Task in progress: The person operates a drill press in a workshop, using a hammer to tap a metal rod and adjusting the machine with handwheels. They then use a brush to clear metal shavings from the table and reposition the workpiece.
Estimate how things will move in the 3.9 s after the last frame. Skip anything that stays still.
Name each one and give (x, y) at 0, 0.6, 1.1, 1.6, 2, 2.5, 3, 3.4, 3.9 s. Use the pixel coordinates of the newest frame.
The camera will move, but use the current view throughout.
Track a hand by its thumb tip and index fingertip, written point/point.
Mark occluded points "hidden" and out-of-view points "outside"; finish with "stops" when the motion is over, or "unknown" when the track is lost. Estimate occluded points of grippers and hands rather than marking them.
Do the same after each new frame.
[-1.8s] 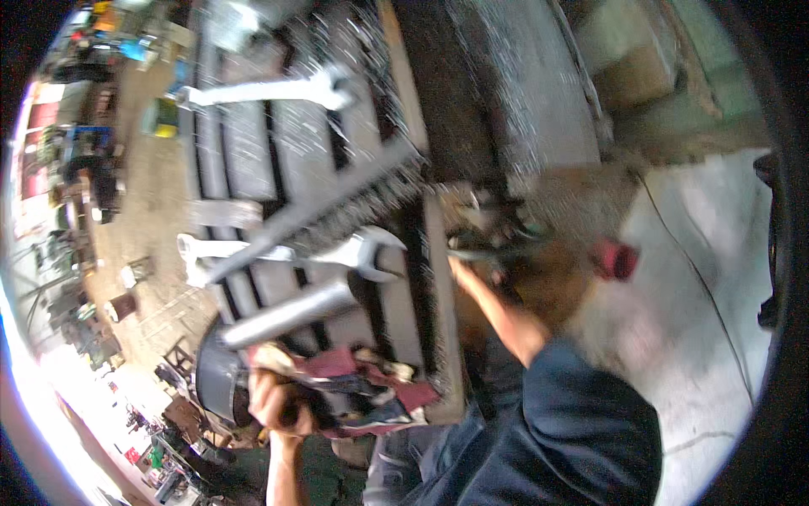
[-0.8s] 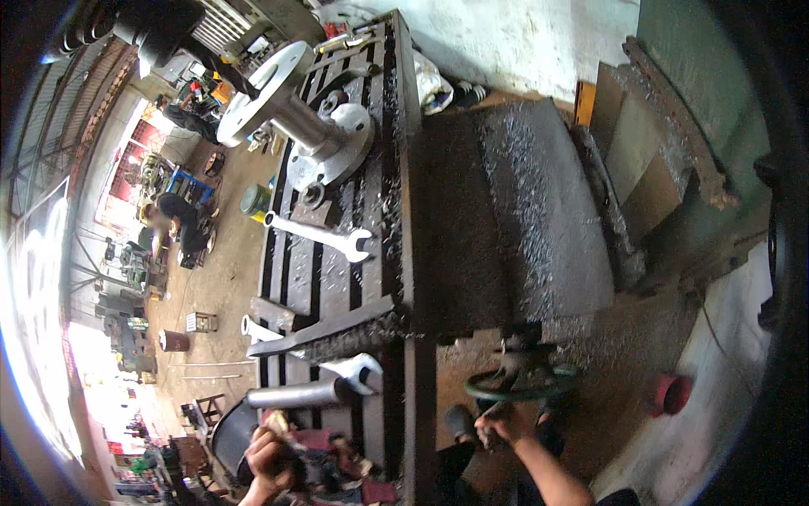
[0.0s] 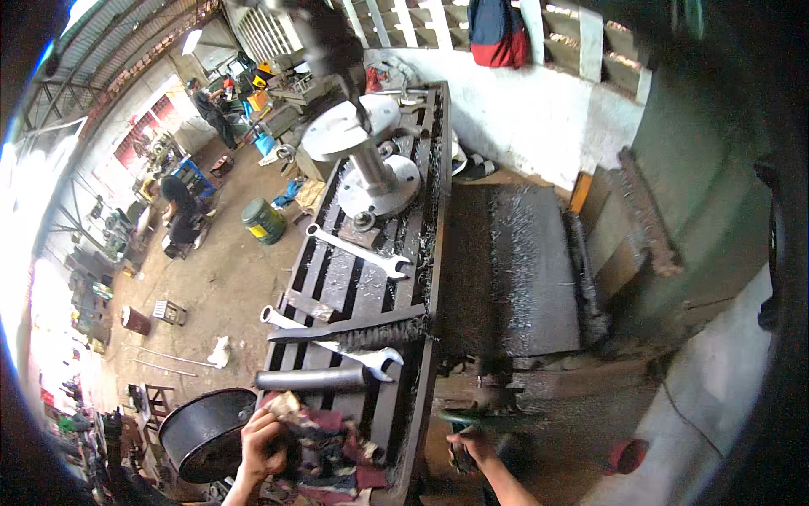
green handwheel: (487, 419) hidden hidden (479, 459) (479, 459) (479, 459) (479, 459) hidden hidden
beige cloth with colorful edge: hidden (565, 443) (336, 380) (348, 389) stops
dark metal crank handle: (283, 449) (291, 434) stops
left hand: (293, 454)/(278, 437) (63, 418)/(46, 394) unknown
right hand: (450, 439)/(454, 445) (510, 470)/(530, 457) (261, 446)/(281, 363) unknown

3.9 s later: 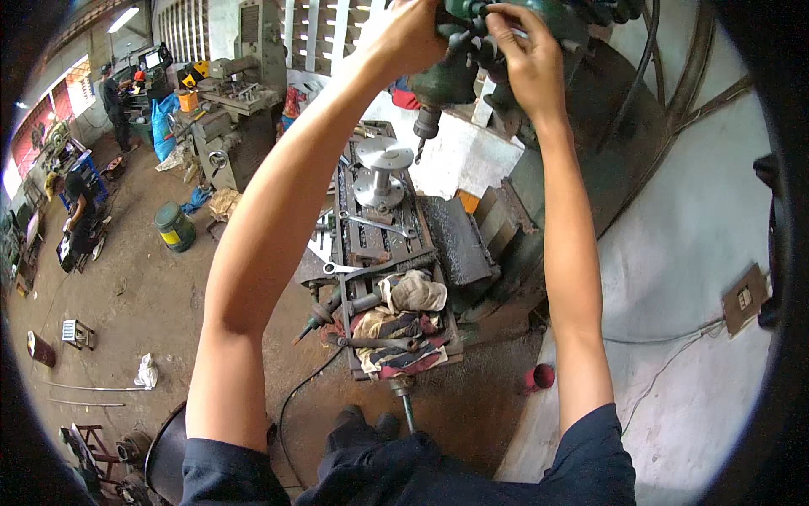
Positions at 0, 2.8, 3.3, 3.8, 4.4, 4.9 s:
beige cloth with colorful edge: (413, 292) (413, 292) (413, 292) (413, 292) (417, 290) (390, 230)
dark metal crank handle: (377, 343) (236, 251) (251, 249) stops
left hand: (436, 33)/(433, 22) (234, 257)/(233, 254) (247, 254)/(247, 250) stops

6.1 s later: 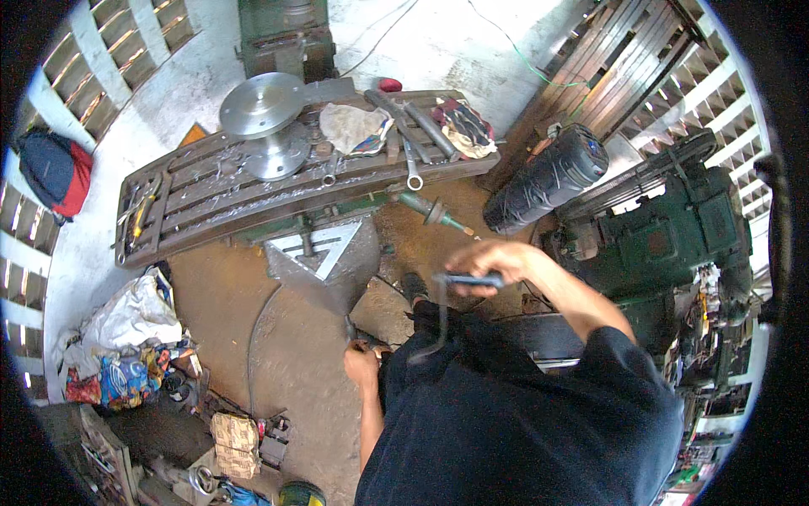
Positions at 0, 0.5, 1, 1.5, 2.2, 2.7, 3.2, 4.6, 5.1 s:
dark metal crank handle: (444, 304) (502, 267) (500, 236) (499, 234) (477, 250) (479, 268) (480, 250) (481, 258) (501, 224)
left hand: (364, 343)/(362, 343) (358, 349)/(360, 347) (355, 352)/(359, 351) (371, 351)/(361, 349) (384, 349)/(386, 368) (386, 355)/(389, 372) (385, 354)/(388, 371) (374, 366)/(375, 376) (362, 352)/(359, 355)
right hand: (472, 281)/(445, 272) (517, 266)/(516, 262) (506, 247)/(509, 240) (509, 241)/(515, 225) (473, 241)/(479, 249) (484, 323)/(486, 319) (473, 257)/(476, 252) (469, 281)/(476, 275) (518, 220)/(517, 212)

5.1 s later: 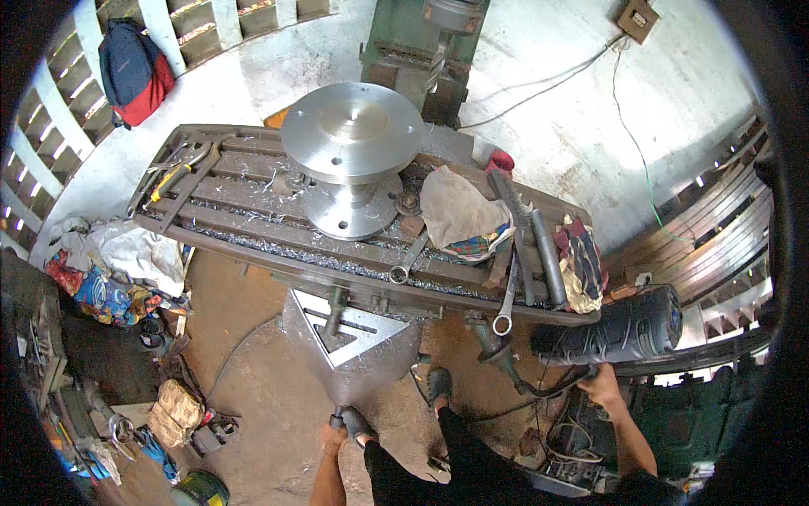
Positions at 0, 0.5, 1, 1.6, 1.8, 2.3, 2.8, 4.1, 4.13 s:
dark metal crank handle: (336, 420) (301, 424) (303, 422) (302, 422) (302, 424) (342, 423) (341, 422) (347, 439) (348, 438)
dark metal crank handle: (559, 386) (514, 396) (514, 396) (514, 396) (509, 393) (545, 425) (528, 427) (497, 409) (497, 419)
left hand: (344, 425)/(339, 425) (281, 423)/(272, 427) (285, 424)/(277, 426) (281, 424)/(274, 426) (279, 427)/(269, 429) (364, 433)/(355, 435) (366, 433)/(357, 435) (364, 455)/(358, 454) (380, 451)/(373, 448)
right hand: (576, 384)/(580, 374) (473, 445)/(481, 436) (469, 283)/(461, 276) (512, 436)/(521, 427) (502, 420)/(515, 402) (536, 445)/(539, 436) (519, 447)/(525, 436) (483, 435)/(497, 427) (472, 453)/(487, 443)

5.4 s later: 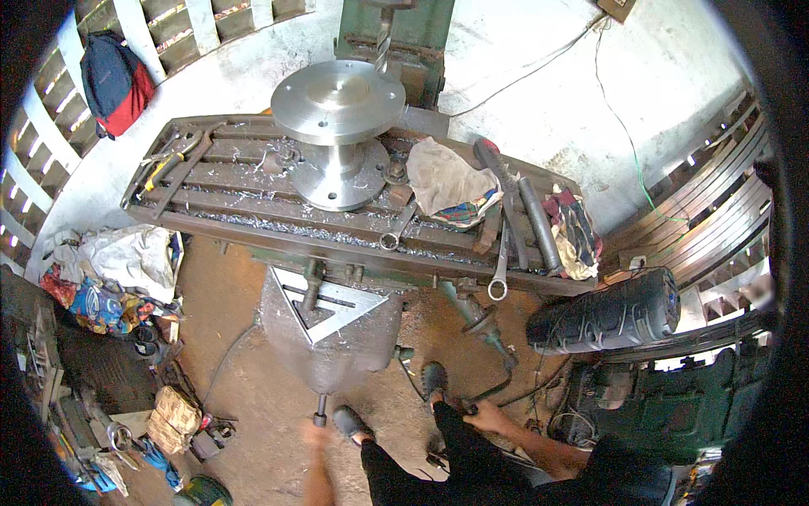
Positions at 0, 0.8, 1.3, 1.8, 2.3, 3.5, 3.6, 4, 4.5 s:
dark metal crank handle: (320, 420) (320, 423) (317, 422) (292, 425) (292, 425) (322, 450) (334, 438) (318, 448) (323, 447)
dark metal crank handle: (493, 390) (519, 361) (519, 356) (542, 349) (545, 360) (511, 388) (525, 381) (518, 351) (494, 396)
left hand: (319, 431)/(315, 433) (329, 419)/(326, 422) (317, 422)/(312, 423) (272, 423)/(271, 430) (270, 427)/(267, 430) (343, 473)/(339, 473) (366, 449)/(362, 448) (337, 474)/(334, 478) (353, 471)/(348, 471)
right hand: (457, 418)/(471, 413) (510, 364)/(528, 349) (512, 362)/(525, 355) (559, 343)/(570, 333) (570, 369)/(578, 359) (499, 440)/(510, 435) (536, 415)/(546, 407) (521, 362)/(528, 357) (471, 451)/(481, 441)

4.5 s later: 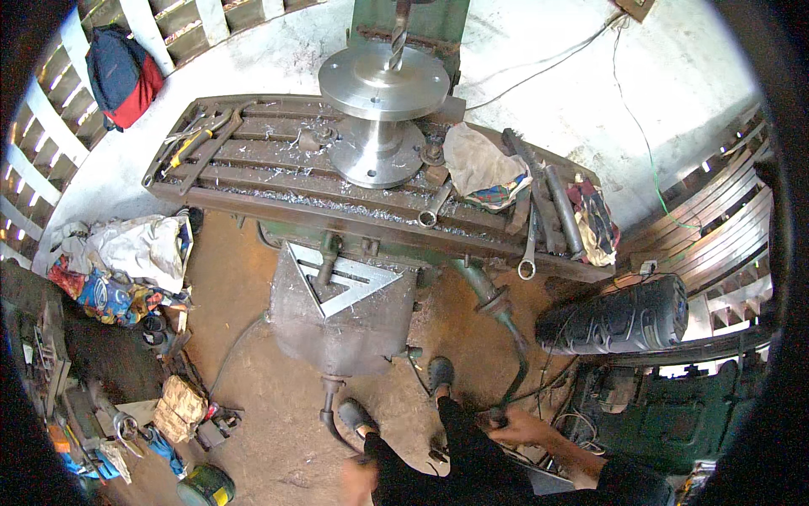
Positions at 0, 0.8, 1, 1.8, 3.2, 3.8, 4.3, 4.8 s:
dark metal crank handle: (338, 436) (295, 426) (346, 435) (342, 424) (300, 433) (302, 431) (302, 431) (324, 407)
dark metal crank handle: (514, 383) (508, 378) (535, 375) (499, 368) (517, 328) (542, 348) (495, 351) (490, 358)
left hand: (368, 461)/(363, 462) (277, 431)/(266, 434) (384, 450)/(370, 453) (372, 435)/(365, 438) (287, 445)/(277, 446) (289, 442)/(279, 442) (286, 439)/(277, 439) (327, 416)/(321, 414)
right hand: (490, 439)/(500, 429) (475, 432)/(483, 423) (530, 422)/(532, 406) (465, 408)/(475, 400) (506, 345)/(518, 341) (547, 372)/(551, 373) (461, 389)/(476, 381) (500, 443)/(505, 442)

